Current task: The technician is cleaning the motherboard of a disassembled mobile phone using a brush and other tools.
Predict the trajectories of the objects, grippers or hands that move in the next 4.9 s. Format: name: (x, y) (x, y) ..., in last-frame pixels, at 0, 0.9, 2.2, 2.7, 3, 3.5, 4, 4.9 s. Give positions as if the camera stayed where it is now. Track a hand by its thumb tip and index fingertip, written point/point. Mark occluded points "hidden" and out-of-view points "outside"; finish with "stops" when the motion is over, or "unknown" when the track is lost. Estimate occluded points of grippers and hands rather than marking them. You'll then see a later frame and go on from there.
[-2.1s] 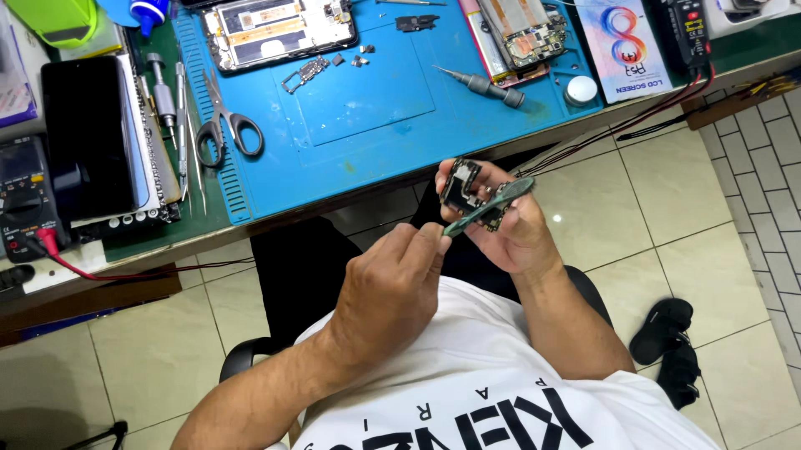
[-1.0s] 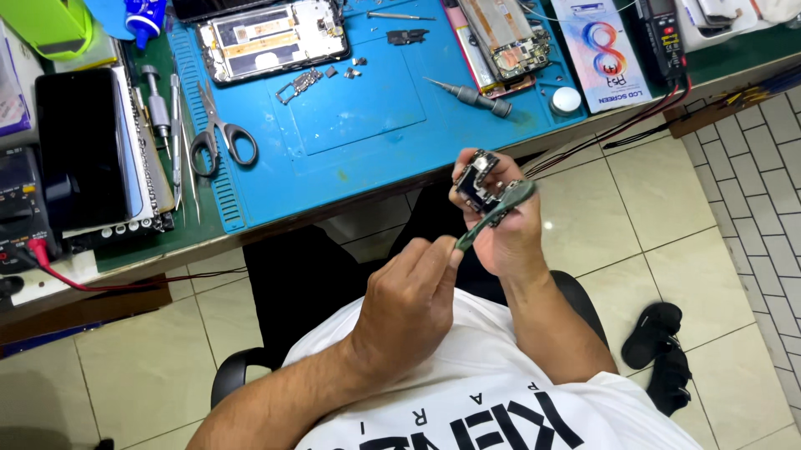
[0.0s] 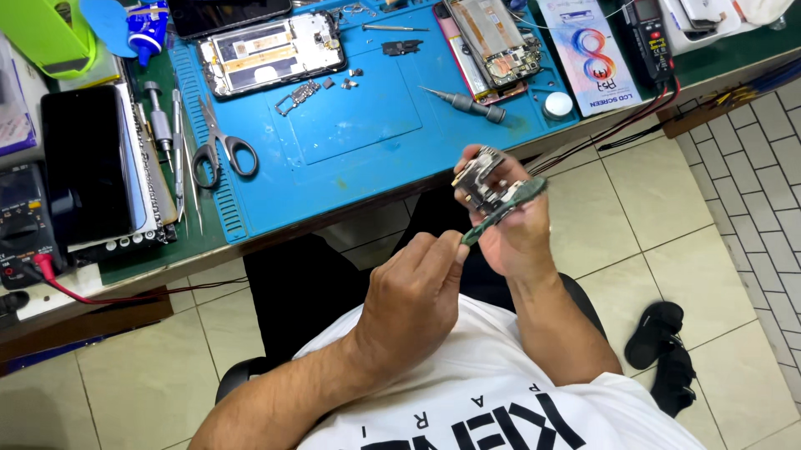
green toothbrush: (483, 226) (469, 239) (432, 228) (430, 235) (401, 229) (434, 221) (429, 233) (388, 232)
U-shaped phone motherboard: (491, 185) (518, 184) (495, 205) (508, 206) (520, 207) (495, 215) (498, 206) (494, 220)
left hand: (458, 251)/(459, 244) (442, 253)/(447, 242) (402, 226)/(405, 230) (402, 233)/(402, 234) (376, 232)/(374, 235) (417, 244)/(422, 234) (413, 257)/(422, 246) (362, 249)/(371, 245)
right hand: (509, 220)/(471, 155) (567, 196)/(488, 153) (549, 204)/(463, 178) (560, 204)/(483, 177) (572, 206)/(494, 178) (531, 237)/(471, 194) (537, 225)/(476, 172) (543, 206)/(463, 206)

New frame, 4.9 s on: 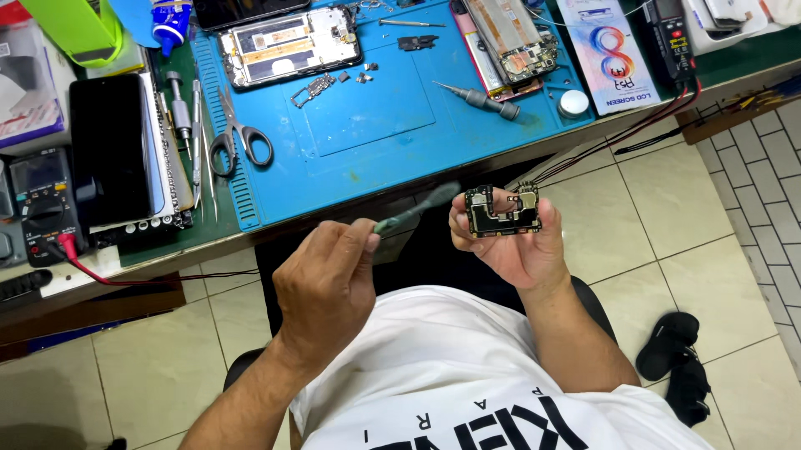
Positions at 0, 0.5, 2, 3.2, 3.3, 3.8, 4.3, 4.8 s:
green toothbrush: (394, 221) (424, 228) (423, 232) (398, 197) (400, 196) (404, 199) (395, 191) (409, 188)
U-shaped phone motherboard: (502, 212) (489, 245) (470, 225) (454, 205) (454, 206) (453, 211) (448, 204) (460, 200)
left hand: (368, 237)/(377, 234) (395, 209)/(408, 208) (397, 243)/(401, 239) (413, 224)/(419, 226) (417, 226)/(421, 228) (419, 229)/(423, 234) (420, 227)/(427, 231) (438, 225)/(442, 234)
right hand: (551, 198)/(471, 198) (520, 229)/(451, 244) (506, 201)/(448, 210) (443, 234)/(472, 154) (441, 235)/(476, 153) (439, 240)/(483, 153) (450, 256)/(467, 158) (466, 248)/(464, 159)

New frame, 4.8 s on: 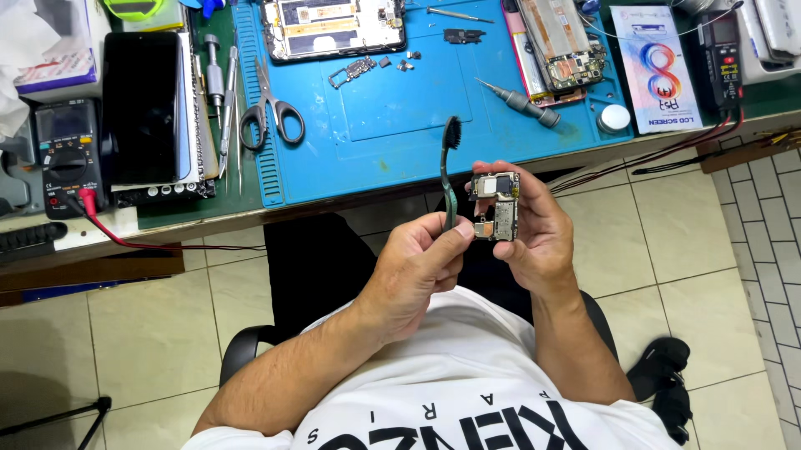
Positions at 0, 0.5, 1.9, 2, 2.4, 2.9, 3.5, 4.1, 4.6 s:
green toothbrush: (447, 188) (429, 34) hidden hidden outside (464, 200) (457, 215) (462, 221) (434, 224)
U-shaped phone motherboard: (497, 206) (552, 175) (584, 172) (585, 174) (587, 181) (552, 200) (541, 214) (533, 223) (536, 230)
left hand: (471, 228)/(474, 238) (406, 60)/(424, 59) outside outside outside (434, 214)/(453, 194) (421, 221)/(441, 204) (428, 223)/(442, 213) (399, 230)/(415, 218)
right hand: (497, 256)/(504, 165) (607, 191)/(521, 147) (638, 181)/(545, 150) (639, 183)/(545, 151) (637, 185)/(547, 158) (605, 205)/(511, 177) (594, 213)/(502, 188) (582, 219)/(490, 200) (588, 222)/(493, 203)

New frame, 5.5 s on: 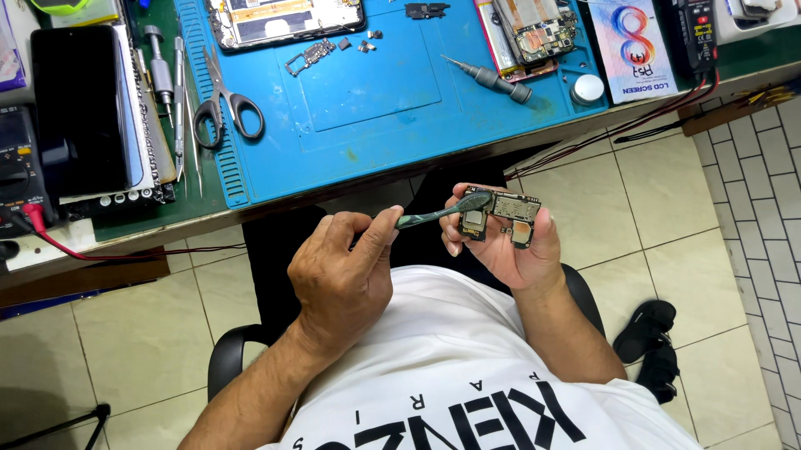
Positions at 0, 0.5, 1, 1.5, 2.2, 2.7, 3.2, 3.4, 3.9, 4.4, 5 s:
green toothbrush: (421, 219) (412, 224) (420, 234) (400, 222) (417, 201) (419, 212) (414, 216) (404, 185) (388, 187) (389, 194) (388, 200)
U-shaped phone motherboard: (499, 214) (500, 212) (496, 215) (495, 218) (480, 211) (481, 209) (487, 203) (492, 199) (491, 195) (479, 205) (486, 211)
left hand: (386, 229)/(399, 215) (377, 233)/(390, 217) (386, 244)/(397, 228) (363, 234)/(377, 218) (388, 223)/(400, 200) (392, 232)/(401, 210) (386, 238)/(398, 216) (379, 211)/(388, 187) (366, 215)/(377, 196) (369, 220)/(380, 199) (366, 223)/(377, 203)
right hand: (552, 210)/(456, 184) (547, 216)/(459, 189) (541, 216)/(451, 190) (541, 207)/(454, 197) (519, 225)/(449, 177) (524, 220)/(453, 176) (535, 208)/(450, 172) (542, 199)/(450, 176) (540, 194)/(449, 171) (521, 214)/(445, 176) (527, 214)/(444, 187)

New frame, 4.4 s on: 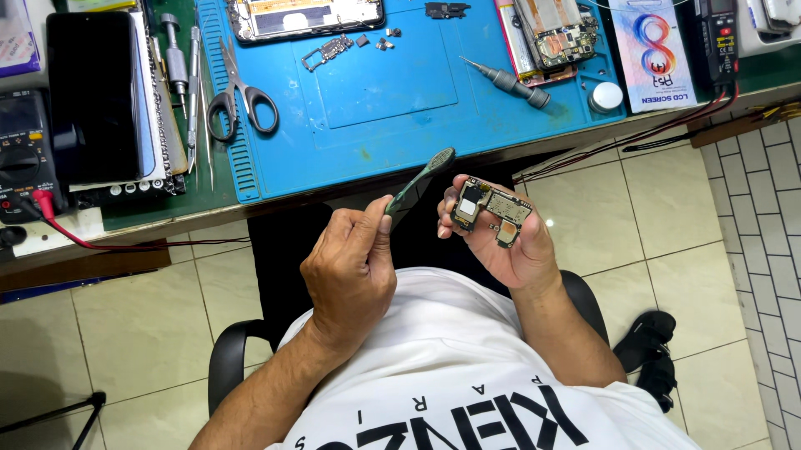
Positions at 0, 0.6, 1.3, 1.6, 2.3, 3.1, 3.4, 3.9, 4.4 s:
green toothbrush: (402, 195) (401, 201) (425, 208) (419, 215) (408, 229) (408, 215) (410, 221) (373, 207) (449, 214)
U-shaped phone motherboard: (492, 210) (498, 216) (492, 213) (486, 197) (493, 182) (474, 186) (479, 186) (499, 180) (491, 178)
left hand: (381, 221)/(392, 200) (377, 224)/(389, 203) (399, 229)/(410, 205) (396, 241)/(405, 216) (387, 256)/(394, 232) (378, 219)/(389, 215) (376, 224)/(388, 222) (343, 221)/(360, 208) (417, 231)/(428, 211)
right hand: (535, 221)/(458, 178) (541, 221)/(457, 190) (530, 217)/(453, 183) (530, 209)/(462, 169) (538, 195)/(468, 146) (519, 184)/(445, 164) (525, 183)/(442, 163) (547, 183)/(462, 151) (538, 200)/(464, 142)

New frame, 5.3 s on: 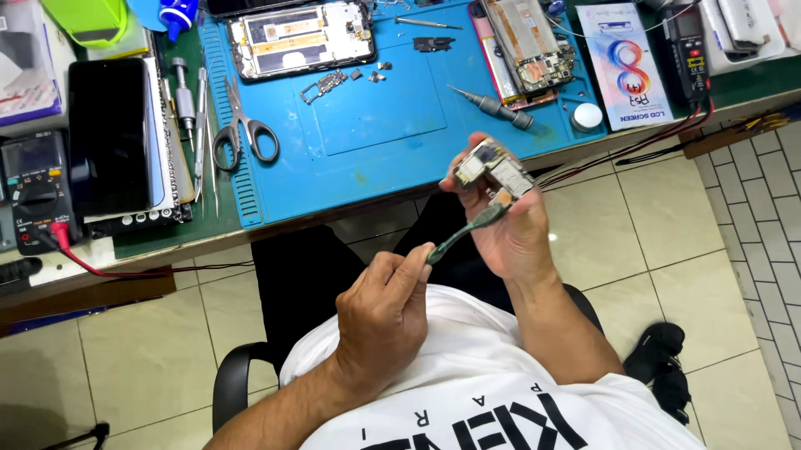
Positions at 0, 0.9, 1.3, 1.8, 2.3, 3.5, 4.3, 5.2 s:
green toothbrush: (447, 244) (449, 229) (443, 243) (437, 239) (436, 243) (430, 245) (419, 252) (399, 230)
U-shaped phone motherboard: (496, 174) (486, 182) (501, 175) (474, 197) (471, 214) (484, 212) (493, 208) (483, 218)
left hand: (422, 264)/(428, 242) (430, 263)/(435, 232) (422, 276)/(429, 247) (406, 264)/(416, 239) (398, 255)/(409, 236) (391, 260)/(403, 247) (376, 268)/(392, 251) (366, 249)/(377, 230)
right hand: (523, 206)/(475, 140) (486, 223)/(505, 141) (485, 221)/(530, 142) (472, 243)/(493, 154) (495, 257)/(470, 170) (519, 243)/(472, 167) (530, 241)/(478, 166) (521, 242)/(464, 176)

